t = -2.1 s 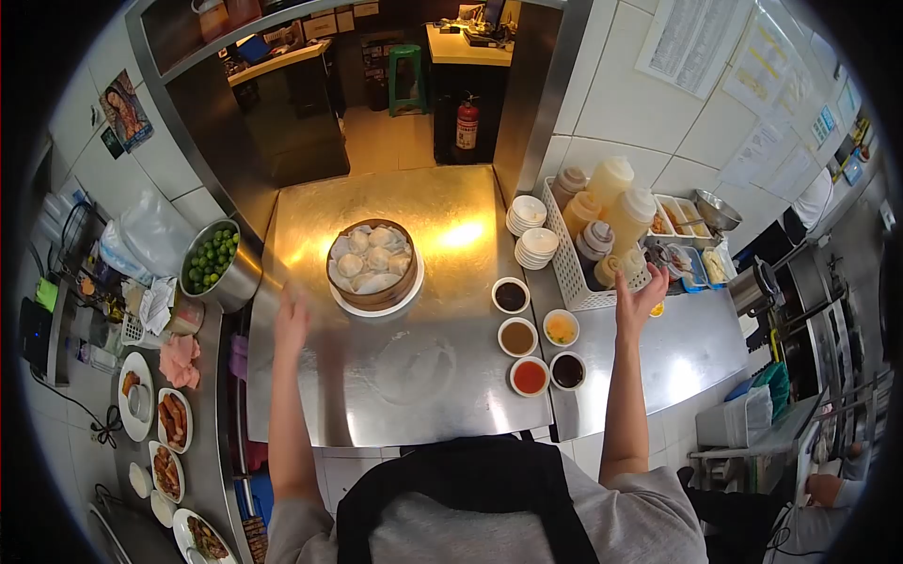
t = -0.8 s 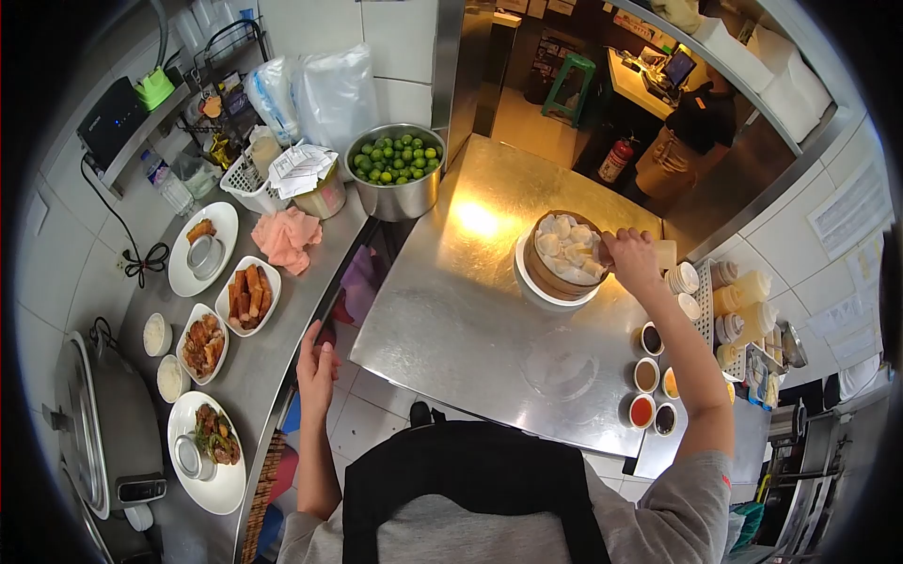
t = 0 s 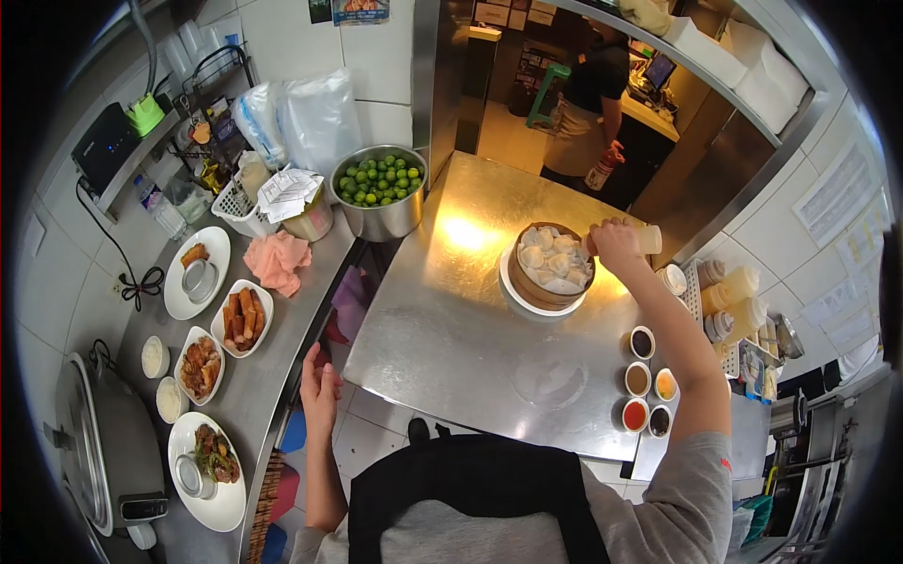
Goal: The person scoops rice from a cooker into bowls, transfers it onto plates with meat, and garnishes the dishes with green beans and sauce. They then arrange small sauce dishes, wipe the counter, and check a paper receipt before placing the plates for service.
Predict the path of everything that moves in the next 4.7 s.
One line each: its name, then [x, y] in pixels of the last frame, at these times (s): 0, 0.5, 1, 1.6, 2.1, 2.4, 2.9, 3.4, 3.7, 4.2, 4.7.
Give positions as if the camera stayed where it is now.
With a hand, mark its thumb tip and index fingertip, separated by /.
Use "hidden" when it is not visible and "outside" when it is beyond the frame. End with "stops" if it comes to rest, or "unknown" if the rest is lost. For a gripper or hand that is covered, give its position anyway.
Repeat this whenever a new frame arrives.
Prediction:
small translucent squeeze bottle: [635, 241] [621, 265] [773, 347] [761, 349] [727, 356] stops
pink cleaning cloth: [278, 262] [278, 262] [278, 262] [282, 257] [305, 248] [424, 362] [585, 334] [589, 407] [532, 387] [490, 357] [490, 357]
left hand: [329, 365]/[319, 345] [378, 360]/[367, 335] [380, 380]/[368, 358] [288, 271]/[272, 263] [253, 232]/[266, 228] [392, 288]/[399, 280] [403, 330]/[409, 321] [483, 352]/[488, 341] [492, 354]/[497, 339] [355, 378]/[352, 362] [304, 343]/[306, 329]
right hand: [600, 246]/[600, 243] [589, 275]/[587, 268] [759, 339]/[771, 334] [759, 359]/[776, 355] [564, 382]/[571, 350] [406, 366]/[413, 328] [567, 343]/[596, 319] [566, 430]/[607, 403] [538, 416]/[542, 393] [504, 291]/[494, 260] outside

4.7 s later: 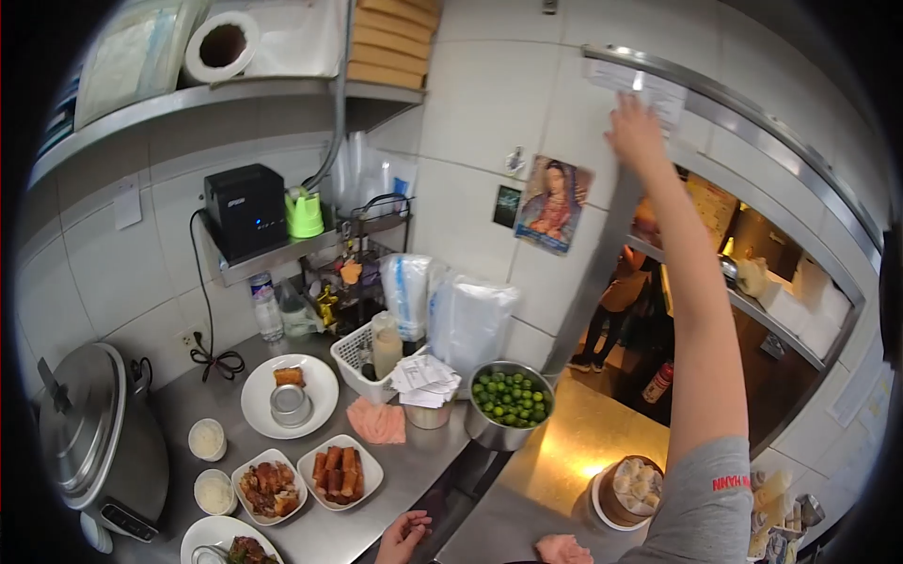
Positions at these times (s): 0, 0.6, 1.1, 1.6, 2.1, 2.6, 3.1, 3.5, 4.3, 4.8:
bamboo steamer of dumplings on a white plate: [631, 491] [631, 491] [631, 491] [631, 491] [631, 491] [631, 491] [631, 491] [631, 491] [631, 491] [640, 473]
paper receipt: [615, 78] [418, 339] [426, 377] stops
small wooden tongs: hidden hidden hidden hidden outside outside outside outside [665, 509] [650, 503]
left hand: [422, 527]/[424, 515] [401, 563]/[404, 555] outside outside outside outside outside outside [457, 561]/[457, 547] outside/[503, 554]
right hand: [612, 134]/[621, 113] [434, 341]/[422, 335] [462, 497]/[445, 467] outside/[594, 545] outside/[591, 558] outside/[574, 563] outside [650, 524]/[652, 514] [667, 509]/[680, 495] [652, 499]/[651, 497]

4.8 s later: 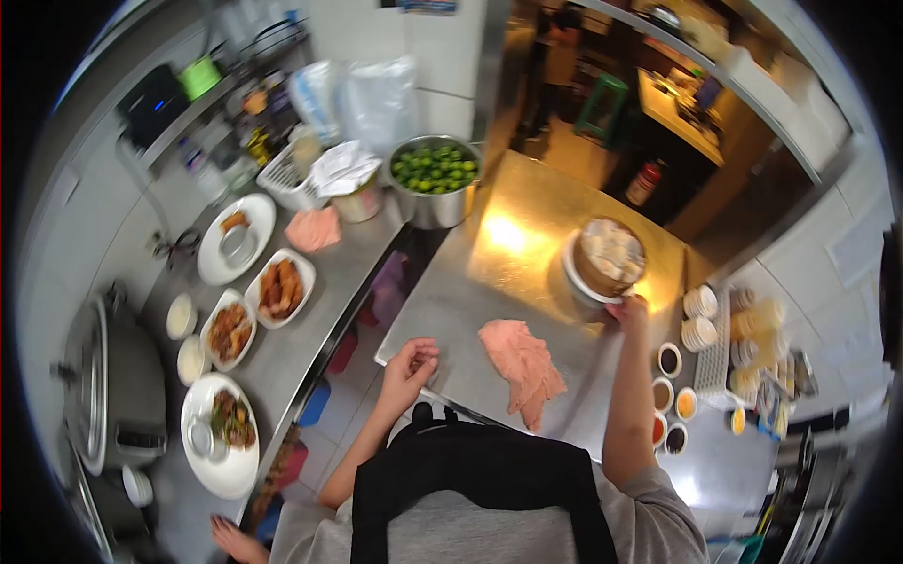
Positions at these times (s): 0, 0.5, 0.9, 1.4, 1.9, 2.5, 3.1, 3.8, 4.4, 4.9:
bamboo steamer of dumplings on a white plate: [607, 259] [558, 170] stops
pink cleaning cloth: [522, 368] [522, 368] [458, 324] [360, 230] stops
square white dish of chopped chicken: [229, 331] [229, 331] [229, 331] [229, 331] [278, 328] [481, 295] stops
square white dish of fried rolls: [281, 288] [281, 288] [281, 288] [283, 290] [419, 307] [567, 328] [561, 325] [552, 321] stops
small white bowl of rice: [192, 360] [192, 360] [192, 360] [192, 360] [192, 360] [192, 360] [195, 351] [187, 360] [468, 219] [518, 248]
small white bowl of rice: [181, 316] [181, 316] [181, 316] [181, 316] [181, 316] [181, 316] [181, 316] [198, 315] [548, 243] [558, 271]
left hand: [435, 362]/[434, 343] [375, 416]/[369, 403] [260, 376]/[260, 371] [232, 359]/[230, 365] [273, 367]/[265, 355] [445, 310]/[434, 303] [206, 357]/[163, 327] [191, 356]/[154, 327] [467, 241]/[469, 159] [518, 249]/[513, 178]
right hand: [625, 294]/[624, 292] [633, 304]/[629, 302] [433, 294]/[421, 288] [310, 284]/[314, 267] [463, 322]/[460, 301] [597, 360]/[602, 355] [229, 305]/[206, 266] [205, 333]/[183, 287] [536, 267]/[569, 205] [544, 250]/[570, 199]

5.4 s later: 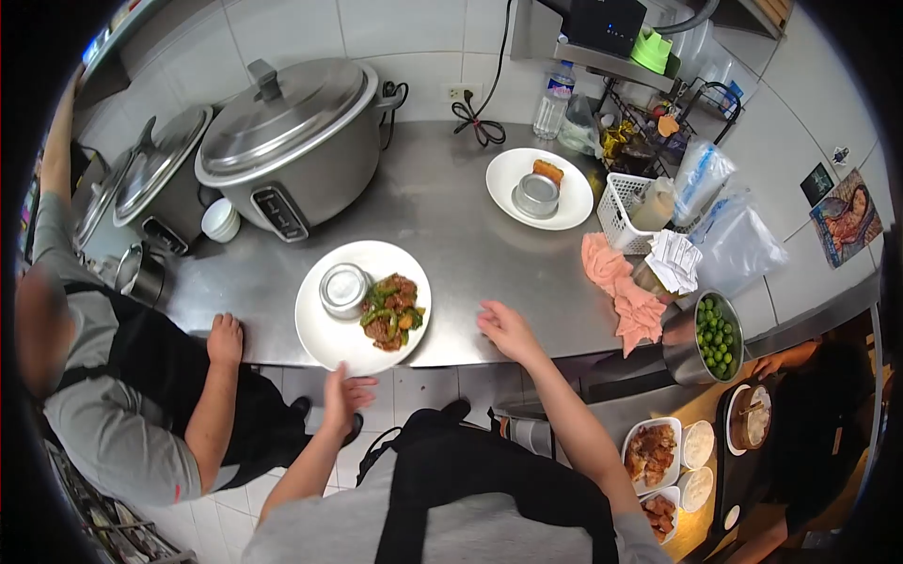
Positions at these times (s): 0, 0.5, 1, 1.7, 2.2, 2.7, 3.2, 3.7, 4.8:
pink cleaning cloth: [636, 312] [636, 312] [636, 312] [636, 312] [636, 312] [630, 306] [598, 285] [614, 310] [557, 291]
white plate with beef stir-fry and rice: [363, 307] [436, 272] [461, 267] [461, 267] [461, 267] [461, 267] [461, 267] [461, 267] [454, 274]
round metal rice mold: [346, 290] [346, 290] [451, 266] [379, 227] [347, 284] [297, 286] stops
thin metal mold disc: hidden hidden hidden [438, 258] [345, 273] [301, 283] stops
left hand: [344, 365]/[360, 370] [398, 339]/[398, 327] [448, 287]/[438, 272] [354, 221]/[365, 218] [311, 267]/[339, 273] [288, 266]/[280, 253] [437, 236]/[435, 203] [621, 265]/[618, 265] [395, 285]/[399, 277]
right hand: [480, 323]/[483, 304] [504, 237]/[512, 231] [453, 277]/[457, 271] [445, 280]/[450, 271] [529, 253]/[537, 241] [633, 298]/[639, 292] [622, 240]/[626, 253] [642, 277]/[634, 281] [550, 257]/[544, 257]

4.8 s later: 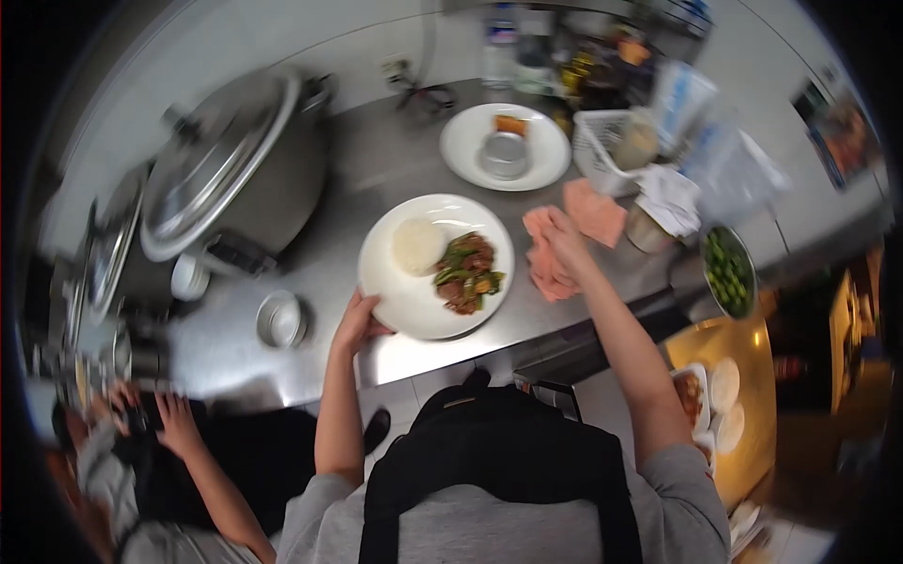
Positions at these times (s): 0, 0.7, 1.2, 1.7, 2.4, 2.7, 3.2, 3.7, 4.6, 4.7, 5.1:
pink cleaning cloth: [550, 258] [558, 275] stops
square white dish of fried rolls: [697, 465] [697, 465] [699, 475] [709, 470] [719, 454] stops
white plate with beef stir-fry and rice: [436, 266] [473, 288] [589, 428] [609, 432] [646, 425] [635, 410] stops
white plate with fried pork and rice: [505, 147] [505, 147] [505, 147] [505, 147] [505, 147] [505, 147] [494, 177] [445, 265] stops
round metal rice mold: [504, 155] [504, 155] [504, 155] [504, 155] [504, 155] [504, 155] [504, 155] [464, 271] [379, 255] [387, 253] [395, 276]
thin metal mold disc: hidden hidden hidden hidden hidden hidden hidden hidden [436, 276] [426, 263] [391, 287]
left hand: [378, 296]/[380, 284] [397, 328]/[403, 298] [520, 440]/[532, 410] [544, 446]/[554, 414] [596, 429]/[594, 405] [479, 215]/[475, 211] [462, 214]/[446, 198] [469, 296]/[452, 285] [350, 276]/[352, 265] [358, 272]/[355, 266] [346, 276]/[379, 269]
right hand: [536, 224]/[528, 226] [646, 494]/[651, 489] [678, 502]/[685, 495] [695, 496]/[701, 488] [704, 492]/[702, 484] [709, 505]/[715, 510] [618, 288]/[624, 265] [476, 279]/[470, 269] [456, 295]/[461, 285] [446, 276]/[455, 267] [480, 214]/[485, 226]

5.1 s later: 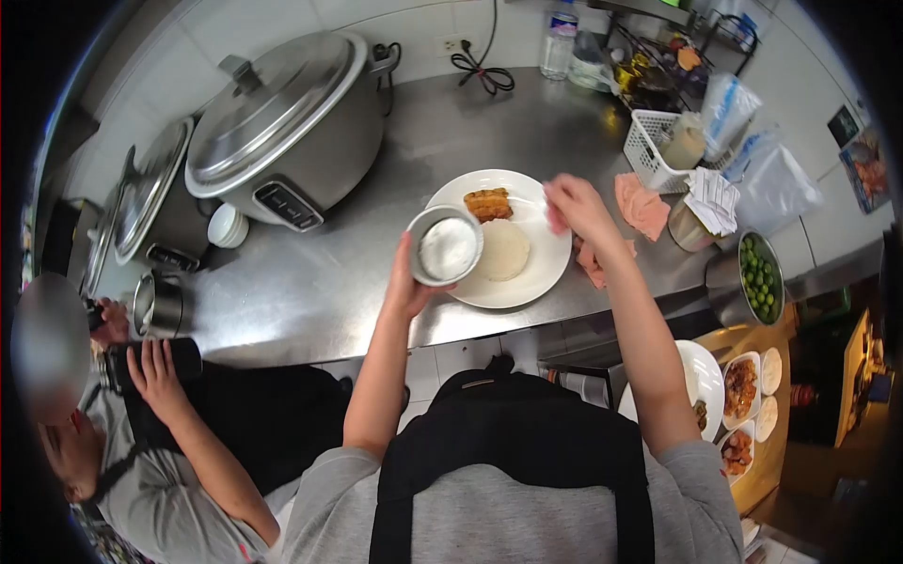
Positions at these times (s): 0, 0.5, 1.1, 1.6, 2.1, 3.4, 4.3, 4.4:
white plate with fried pork and rice: [497, 238] [499, 241] [652, 551] outside outside stops
round metal rice mold: [443, 245] [344, 297] hidden hidden hidden hidden hidden hidden
thin metal mold disc: [447, 248] [348, 297] hidden hidden hidden hidden hidden hidden
left hand: [405, 230]/[435, 230] [317, 283]/[326, 290] [605, 500]/[632, 484] outside outside outside outside outside
right hand: [544, 185]/[545, 199] [540, 287]/[547, 262] outside outside outside outside outside outside

